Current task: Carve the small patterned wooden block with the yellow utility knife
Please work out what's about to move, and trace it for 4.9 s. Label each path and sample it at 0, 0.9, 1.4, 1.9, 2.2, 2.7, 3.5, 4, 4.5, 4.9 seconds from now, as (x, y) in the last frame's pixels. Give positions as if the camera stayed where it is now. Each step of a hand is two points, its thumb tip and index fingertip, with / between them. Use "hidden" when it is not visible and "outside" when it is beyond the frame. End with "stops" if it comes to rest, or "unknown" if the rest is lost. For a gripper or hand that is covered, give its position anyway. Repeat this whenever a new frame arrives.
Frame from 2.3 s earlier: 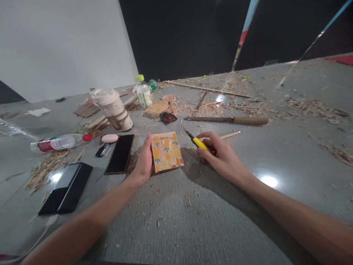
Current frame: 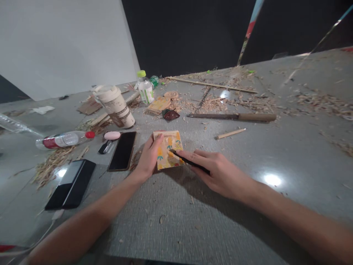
left hand: (164, 133)/(167, 134) (163, 134)/(168, 134) (163, 134)/(167, 134) (162, 134)/(168, 134) (163, 134)/(167, 135) (160, 135)/(164, 141) stops

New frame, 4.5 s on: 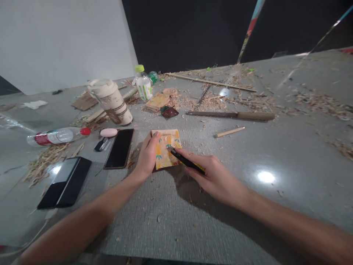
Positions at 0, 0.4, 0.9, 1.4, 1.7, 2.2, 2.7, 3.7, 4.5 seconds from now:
yellow and black utility knife: (192, 165) (193, 165) (194, 164) (193, 164) (193, 164) (191, 167) (188, 171) (191, 168) (190, 175)
right hand: (188, 169)/(173, 148) (188, 168)/(173, 147) (189, 167)/(174, 148) (189, 167)/(174, 148) (189, 168)/(174, 148) (185, 170)/(173, 150) (179, 172)/(175, 151) stops

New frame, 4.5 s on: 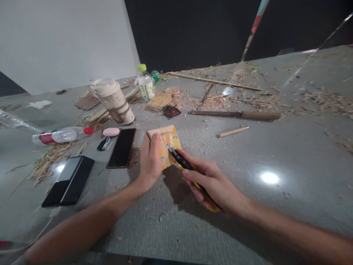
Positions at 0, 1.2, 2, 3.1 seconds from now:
yellow and black utility knife: (192, 174) (193, 165) (190, 170) (193, 168)

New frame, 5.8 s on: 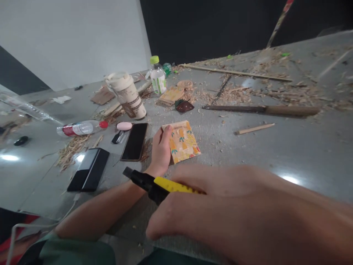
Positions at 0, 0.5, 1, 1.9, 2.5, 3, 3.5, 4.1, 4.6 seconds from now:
yellow and black utility knife: hidden hidden (213, 155) (214, 157) (209, 159) (209, 160) (209, 158) (208, 156) (206, 164)

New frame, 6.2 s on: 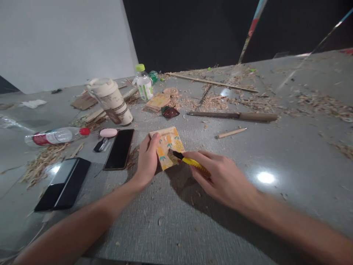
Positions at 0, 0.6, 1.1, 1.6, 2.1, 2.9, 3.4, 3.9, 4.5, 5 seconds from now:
right hand: (194, 168)/(182, 157) (196, 168)/(181, 157) (194, 166)/(182, 160) (194, 168)/(181, 158) (196, 165)/(184, 154) (192, 162)/(186, 156) (193, 161)/(185, 149) (193, 162)/(179, 149) (195, 167)/(178, 150) (190, 167)/(178, 152)

